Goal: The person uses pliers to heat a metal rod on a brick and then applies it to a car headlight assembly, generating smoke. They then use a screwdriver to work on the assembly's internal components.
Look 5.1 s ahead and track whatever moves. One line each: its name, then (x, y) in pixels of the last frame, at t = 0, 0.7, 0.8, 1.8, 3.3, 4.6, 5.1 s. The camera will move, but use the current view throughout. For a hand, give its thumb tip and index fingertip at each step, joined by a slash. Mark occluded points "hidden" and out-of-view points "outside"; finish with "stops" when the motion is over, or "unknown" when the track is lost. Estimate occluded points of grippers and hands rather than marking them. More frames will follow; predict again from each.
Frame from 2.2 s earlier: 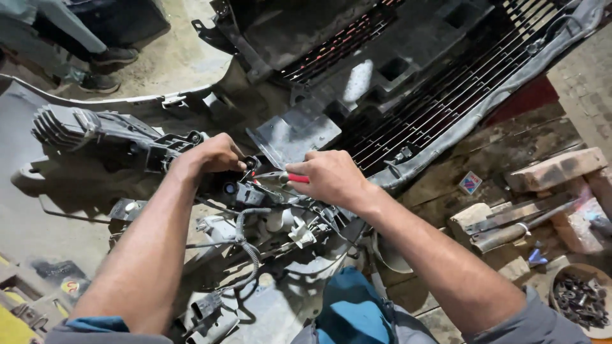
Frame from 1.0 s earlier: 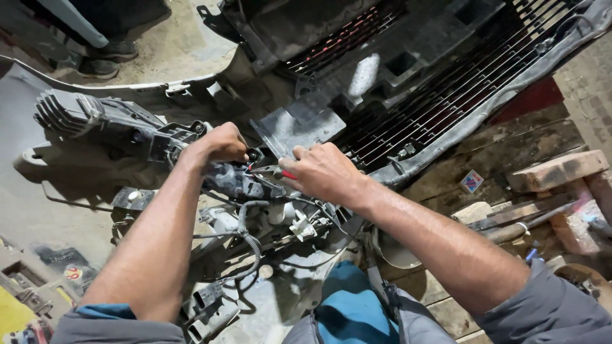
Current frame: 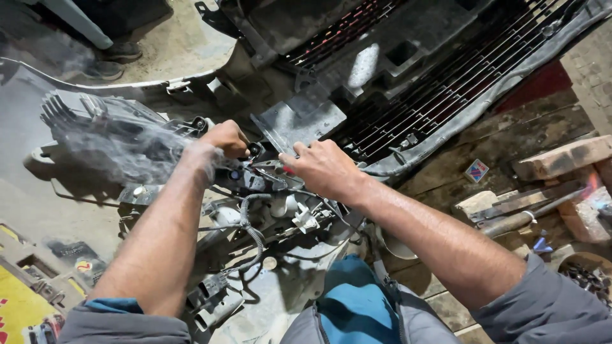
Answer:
red-handled needle-nose pliers: (282, 167) (288, 165) (287, 167) (408, 155) (601, 206) (610, 209) (601, 208)
left hand: (245, 152)/(252, 151) (245, 150)/(252, 151) (243, 150)/(250, 151) (361, 125)/(362, 116) (420, 170)/(433, 132) stops
right hand: (307, 166)/(286, 159) (316, 169)/(293, 162) (311, 171)/(291, 164) (433, 177)/(412, 151) (597, 221)/outside outside outside

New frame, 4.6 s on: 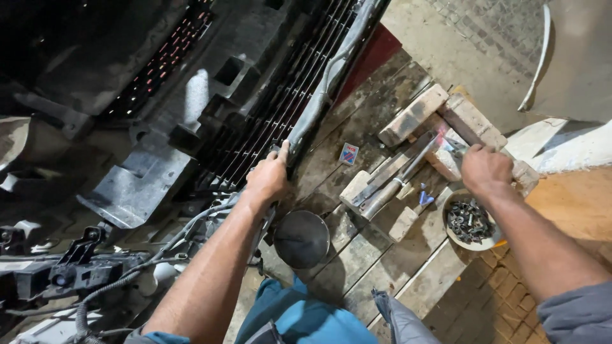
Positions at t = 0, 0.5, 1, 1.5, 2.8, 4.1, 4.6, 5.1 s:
right hand: (469, 159)/(480, 163) (467, 157)/(471, 150) (468, 163)/(468, 180) (469, 160)/(460, 179) (472, 167)/(478, 159) (478, 169)/(480, 170) (485, 170)/(478, 180) (479, 176)/(475, 180)

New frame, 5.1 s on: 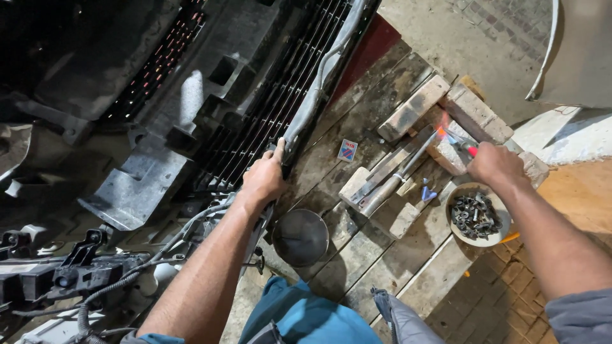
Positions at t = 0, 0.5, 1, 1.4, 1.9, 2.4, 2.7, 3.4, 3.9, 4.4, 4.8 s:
red-handled needle-nose pliers: (466, 146) (461, 149) (459, 150) (409, 116) (136, 238) (106, 253) (109, 251) (97, 260) (102, 261) (106, 259) (109, 259)
small metal pin: (441, 132) (441, 134) (440, 137) (388, 92) (102, 234) (78, 261) (84, 264) (75, 268) (80, 268) hidden hidden
left hand: (279, 182)/(281, 137) (286, 187)/(281, 137) (285, 185)/(282, 138) (256, 168)/(257, 160) (89, 233)/(89, 231) (89, 241)/(96, 231) (87, 241)/(95, 233) (82, 244)/(94, 234) (83, 237)/(93, 234) (93, 236)/(93, 235) (108, 216)/(111, 213)
right hand: (482, 169)/(477, 173) (453, 158)/(467, 174) (463, 148)/(472, 173) (419, 119)/(424, 131) (128, 243)/(150, 233) (96, 265)/(121, 247) (101, 265)/(124, 247) (91, 269)/(121, 254) (97, 269)/(125, 255) (100, 267)/(127, 253) (106, 268)/(133, 257)

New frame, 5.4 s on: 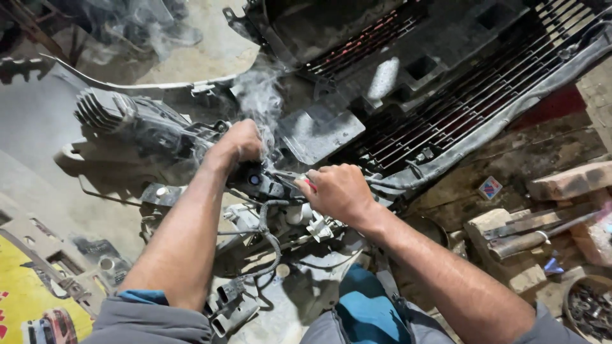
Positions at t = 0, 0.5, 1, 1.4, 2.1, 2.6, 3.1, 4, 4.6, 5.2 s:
right hand: (300, 185)/(316, 188) (302, 185)/(314, 184) (301, 186)/(313, 184) (301, 186)/(315, 184) (301, 184)/(315, 181) (301, 183)/(315, 181) (302, 183)/(316, 180) (326, 190)/(319, 178) (331, 190)/(314, 176) (332, 189)/(314, 175)

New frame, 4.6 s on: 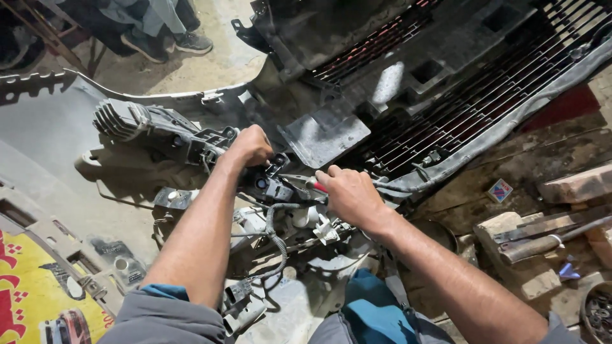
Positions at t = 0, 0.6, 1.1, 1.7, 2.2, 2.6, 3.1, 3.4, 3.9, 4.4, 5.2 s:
red-handled needle-nose pliers: (311, 183) (311, 182) (309, 183) (309, 184) (308, 182) (309, 183) (308, 184) (308, 186) (390, 163) (401, 166) (401, 166)
right hand: (337, 192)/(320, 178) (337, 191)/(320, 178) (334, 190)/(320, 179) (333, 193)/(319, 177) (331, 192)/(317, 176) (331, 192)/(318, 177) (331, 194)/(318, 178) (332, 199)/(321, 183) (389, 182)/(396, 170) (419, 196)/(426, 196) (336, 159)/(328, 155)

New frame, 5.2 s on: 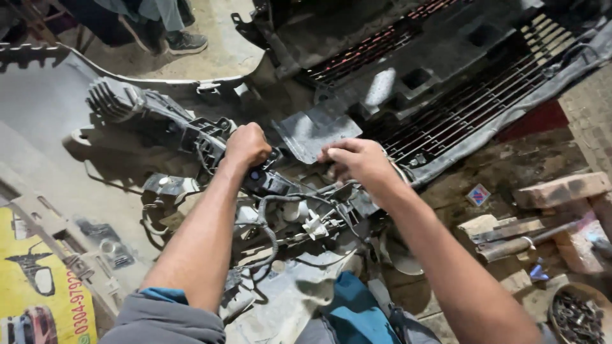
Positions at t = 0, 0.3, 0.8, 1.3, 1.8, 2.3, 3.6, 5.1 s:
left hand: (265, 149)/(265, 148) (268, 149)/(264, 146) (267, 150)/(263, 145) (264, 150)/(263, 146) (265, 149)/(263, 145) (265, 149)/(262, 146) (275, 148)/(268, 148) (275, 155)/(277, 156)
right hand: (330, 154)/(322, 150) (294, 171)/(281, 146) (285, 192)/(270, 166) (268, 196)/(260, 169) (276, 200)/(277, 167) (280, 191)/(267, 164) (339, 194)/(333, 169) (361, 208)/(347, 182)

